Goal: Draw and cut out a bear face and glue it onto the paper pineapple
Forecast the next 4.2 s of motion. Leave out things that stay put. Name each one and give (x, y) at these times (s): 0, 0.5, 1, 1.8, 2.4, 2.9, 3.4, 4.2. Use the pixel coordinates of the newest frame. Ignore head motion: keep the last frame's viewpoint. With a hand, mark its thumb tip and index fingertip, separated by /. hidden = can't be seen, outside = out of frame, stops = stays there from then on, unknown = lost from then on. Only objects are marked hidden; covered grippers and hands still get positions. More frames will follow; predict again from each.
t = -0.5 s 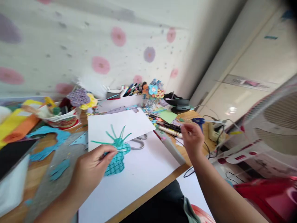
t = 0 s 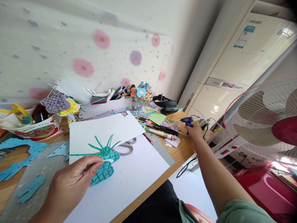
teal paper pineapple: (105, 163) (102, 162) (97, 165) (95, 166) (100, 167) (101, 167) (98, 169) (100, 170)
small paper bear face: (109, 160) (106, 162) (102, 161) (100, 161) hidden hidden (100, 160) (100, 159)
blue hot glue gun: (188, 122) (151, 147) (112, 173) (103, 177) (143, 151) (164, 138) stops
left hand: (96, 162)/(101, 163) (95, 164)/(100, 165) (93, 164)/(97, 167) (91, 163)/(94, 166) (95, 162)/(96, 162) (98, 162)/(97, 164) (96, 163)/(95, 167) (98, 162)/(92, 167)
right hand: (186, 126)/(188, 126) (157, 156)/(154, 151) (131, 171)/(131, 173) (130, 171)/(136, 173) unknown

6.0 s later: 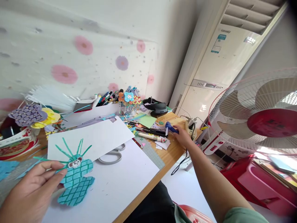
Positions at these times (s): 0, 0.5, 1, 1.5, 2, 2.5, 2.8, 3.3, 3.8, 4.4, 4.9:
teal paper pineapple: hidden hidden (73, 180) (72, 184) (65, 187) (64, 185) (76, 187) (84, 192) (74, 183) outside (54, 171)
small paper bear face: hidden hidden (73, 164) (80, 167) (77, 166) (72, 164) (83, 169) (89, 171) (80, 161) (1, 170) (59, 161)
blue hot glue gun: (172, 128) (175, 127) (177, 126) (172, 133) stops
white paper sheet with notched corner: (90, 140) (90, 140) (90, 140) (90, 140) (90, 140) (90, 140) (90, 140) (90, 140) (90, 140) (93, 146) (96, 143)

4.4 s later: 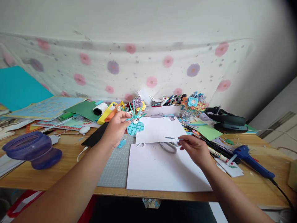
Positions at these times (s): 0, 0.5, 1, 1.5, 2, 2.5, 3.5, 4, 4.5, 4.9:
teal paper pineapple: (135, 126) (145, 131) (136, 128) (128, 138) (124, 140) stops
small paper bear face: (135, 121) (144, 129) (135, 127) (128, 137) (128, 137) (128, 138) hidden hidden hidden hidden
white paper sheet with notched corner: (160, 129) (162, 129) (162, 129) (162, 129) (162, 129) (161, 128) (154, 144) (150, 189) (153, 170) (164, 131)
left hand: (134, 121)/(129, 118) (140, 124)/(140, 123) (133, 123)/(131, 122) (126, 132)/(124, 130) (142, 142)/(141, 137) (154, 144)/(154, 137) unknown
right hand: (179, 142)/(176, 140) (155, 132)/(154, 132) (154, 139)/(150, 137) (149, 156)/(148, 157) (170, 154)/(169, 157) (157, 191)/(149, 168) (205, 158)/(203, 162) (194, 177)/(190, 166) (198, 170)/(196, 172) (202, 145)/(203, 148)

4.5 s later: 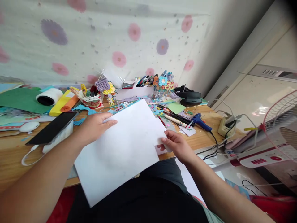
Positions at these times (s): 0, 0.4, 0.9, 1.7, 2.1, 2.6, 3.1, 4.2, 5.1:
white paper sheet with notched corner: (122, 149) (132, 111) (105, 81) (34, 86) (63, 99) (53, 100) hidden (100, 87) (122, 87)
grey-handled scissors: (136, 116) (136, 116) (136, 116) (133, 126) (120, 128) (117, 127) (119, 125) (143, 138) (153, 132)
small white paper rectangle: hidden hidden hidden hidden hidden hidden hidden (122, 125) (125, 135)
right hand: (161, 138)/(161, 140) (165, 117)/(167, 120) (152, 104)/(148, 107) (136, 137)/(134, 130) (126, 137)/(123, 134) (121, 139)/(120, 136) (120, 137)/(120, 131) (154, 153)/(141, 148) (154, 138)/(153, 143)

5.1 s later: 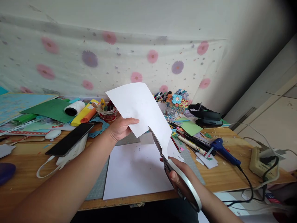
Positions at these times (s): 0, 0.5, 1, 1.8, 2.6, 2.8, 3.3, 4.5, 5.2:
white paper sheet with notched corner: (139, 110) (139, 98) (120, 92) (78, 77) (36, 113) (43, 113) (90, 103) stops
grey-handled scissors: (170, 166) (180, 169) (203, 155) (185, 148) (163, 123) (159, 120) (163, 123) stops
large white paper sheet: (139, 170) (139, 170) (139, 170) (139, 170) (139, 170) (139, 170) (139, 170) (144, 165) (145, 164)
small white paper rectangle: (135, 155) (136, 161) (136, 161) (136, 161) (136, 161) (136, 161) (134, 163) (154, 157) (154, 157)
red pencil: (176, 146) (176, 146) (176, 146) (176, 146) (176, 146) (176, 146) (176, 146) (176, 146) (176, 139)
left hand: (140, 120)/(141, 107) (145, 106)/(143, 101) unknown
right hand: (170, 172)/(166, 174) (178, 187)/(172, 172) (198, 161)/(192, 148) (178, 143)/(180, 134) (163, 125)/(166, 120) (160, 126)/(160, 120) (138, 168)/(136, 159) (166, 169)/(161, 153) (179, 141)/(174, 139)

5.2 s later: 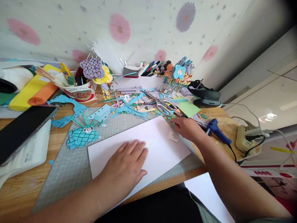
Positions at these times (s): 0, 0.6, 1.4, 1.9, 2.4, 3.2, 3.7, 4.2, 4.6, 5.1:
red pencil: (173, 122) (155, 131) stops
right hand: (178, 125)/(171, 122) (148, 128)/(153, 129) (147, 129)/(156, 134) (147, 129)/(155, 133) (147, 130)/(155, 134) (151, 128)/(158, 133) (148, 130)/(156, 135) (149, 131)/(157, 135) (151, 130)/(158, 134) (150, 129)/(158, 133)

